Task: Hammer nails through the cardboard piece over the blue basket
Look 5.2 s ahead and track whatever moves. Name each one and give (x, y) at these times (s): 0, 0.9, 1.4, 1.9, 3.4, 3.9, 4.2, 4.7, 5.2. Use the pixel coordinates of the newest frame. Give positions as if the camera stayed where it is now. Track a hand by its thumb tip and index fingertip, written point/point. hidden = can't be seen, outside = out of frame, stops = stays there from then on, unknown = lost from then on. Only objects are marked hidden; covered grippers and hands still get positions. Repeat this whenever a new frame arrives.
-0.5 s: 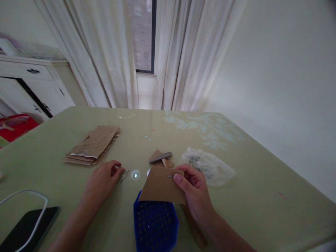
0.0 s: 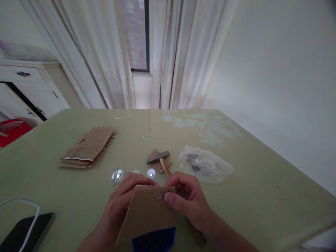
perforated cardboard piece: (150, 213) (147, 219) (154, 194) (155, 181) (144, 224) (153, 191) (146, 195) (160, 173) (160, 175)
small bunch of steel nails: (159, 198) (159, 198) (156, 194) (124, 184) hidden hidden hidden hidden hidden
small bunch of steel nails: (163, 197) (163, 197) (163, 197) (163, 197) (163, 197) (157, 205) (133, 185) (115, 170) hidden
left hand: (150, 199)/(156, 190) (146, 209)/(153, 198) (146, 200)/(155, 201) (118, 193)/(121, 185) (145, 209)/(152, 202) (138, 204)/(147, 200) unknown
right hand: (165, 197)/(167, 194) (159, 203)/(163, 201) (160, 203)/(161, 201) (170, 176)/(171, 176) (158, 208)/(151, 198) (162, 201)/(157, 185) (161, 202)/(155, 188) (172, 164)/(169, 162) (171, 165)/(169, 162)

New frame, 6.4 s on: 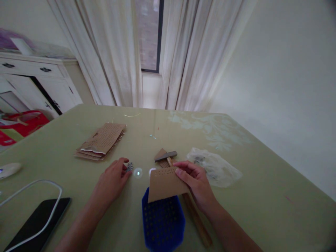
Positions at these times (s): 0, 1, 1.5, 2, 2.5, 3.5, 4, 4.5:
perforated cardboard piece: (167, 183) (165, 190) (164, 194) (162, 196) stops
left hand: (128, 170)/(129, 163) (152, 206)/(158, 175) (150, 184)/(154, 178) (149, 185)/(153, 179) (146, 177)/(149, 172) (109, 169)/(108, 175) (106, 170)/(107, 172) (109, 163)/(110, 166)
right hand: (175, 169)/(174, 166) (170, 173)/(174, 174) (169, 175)/(174, 177) (169, 179)/(172, 179) (173, 170)/(173, 171) (177, 173)/(174, 168) stops

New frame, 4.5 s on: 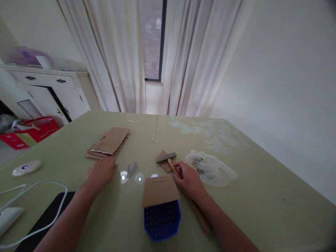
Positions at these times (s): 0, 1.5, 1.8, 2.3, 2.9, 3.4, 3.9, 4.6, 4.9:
steel nail: (117, 165) (148, 178) (148, 179) (148, 179) (148, 179) (148, 178) (152, 181) (151, 183) (150, 184)
left hand: (115, 163)/(116, 167) (147, 177)/(149, 183) (148, 177)/(150, 184) (148, 177)/(150, 185) (148, 176)/(150, 184) (149, 176)/(149, 185) (151, 180)/(154, 188) stops
right hand: (175, 175)/(174, 168) (175, 175)/(175, 169) (176, 176)/(175, 169) (175, 176)/(174, 169) (175, 176)/(175, 169) (176, 175)/(175, 169) (179, 167)/(177, 172) (183, 187)/(174, 179) (184, 193)/(174, 183)

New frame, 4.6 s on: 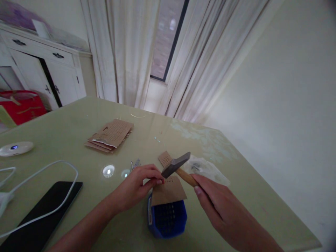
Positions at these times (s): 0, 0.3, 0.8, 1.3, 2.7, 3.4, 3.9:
wooden-handled hammer: (202, 189) (199, 193) (202, 193) (190, 197) (193, 183) (193, 184) (190, 191)
left hand: (161, 179)/(164, 187) (160, 181)/(164, 188) (159, 187)/(164, 176) (160, 196)/(164, 185) (159, 171)/(158, 171) (158, 174)/(159, 177) (159, 173)/(159, 176)
right hand: (197, 189)/(186, 180) (196, 194)/(185, 184) (197, 192)/(187, 180) (189, 199)/(178, 188) (187, 163)/(181, 162) (184, 166)/(179, 165) (178, 183)/(174, 171)

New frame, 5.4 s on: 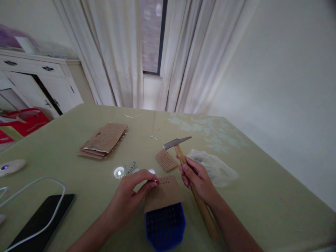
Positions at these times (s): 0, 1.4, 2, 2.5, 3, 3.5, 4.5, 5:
wooden-handled hammer: (192, 183) (206, 193) (196, 197) (194, 178) (192, 181) (190, 182) (193, 183) (206, 200)
steel nail: hidden hidden hidden hidden (122, 170) (153, 177) (159, 179) (160, 180)
left hand: (154, 180)/(157, 185) (157, 192)/(162, 188) (157, 196)/(161, 184) (135, 163)/(135, 163) (120, 169)/(119, 173) (152, 177)/(153, 179) (156, 179)/(159, 183) (158, 180)/(161, 184)
right hand: (182, 165)/(178, 169) (196, 197)/(185, 180) (186, 204)/(174, 188) (183, 157)/(178, 154) (183, 160)/(177, 155) (181, 162)/(173, 159) (180, 163)/(175, 163) (195, 205)/(185, 198)

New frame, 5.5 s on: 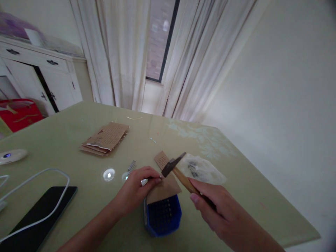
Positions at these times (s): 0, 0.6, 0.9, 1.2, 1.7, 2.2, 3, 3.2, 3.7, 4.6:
wooden-handled hammer: (200, 194) (189, 199) (187, 192) (189, 175) (187, 182) (186, 182) (186, 182) (187, 181) (206, 189) (202, 194)
steel nail: hidden hidden hidden hidden (133, 166) (148, 168) (159, 176) (161, 177) stops
left hand: (160, 179)/(162, 183) (160, 191)/(164, 180) (160, 191)/(162, 180) (141, 163)/(141, 161) (134, 167)/(130, 169) (147, 163)/(145, 165) (157, 176)/(156, 177) (158, 177)/(157, 177) (161, 179)/(162, 180) (162, 186)/(164, 173)
right hand: (190, 197)/(184, 195) (182, 202)/(174, 195) (180, 193)/(178, 199) (181, 158)/(176, 155) (179, 162)/(173, 160) (178, 162)/(172, 160) (178, 163)/(172, 161) (178, 162)/(173, 161) (197, 189)/(195, 196) (192, 194)/(191, 202)

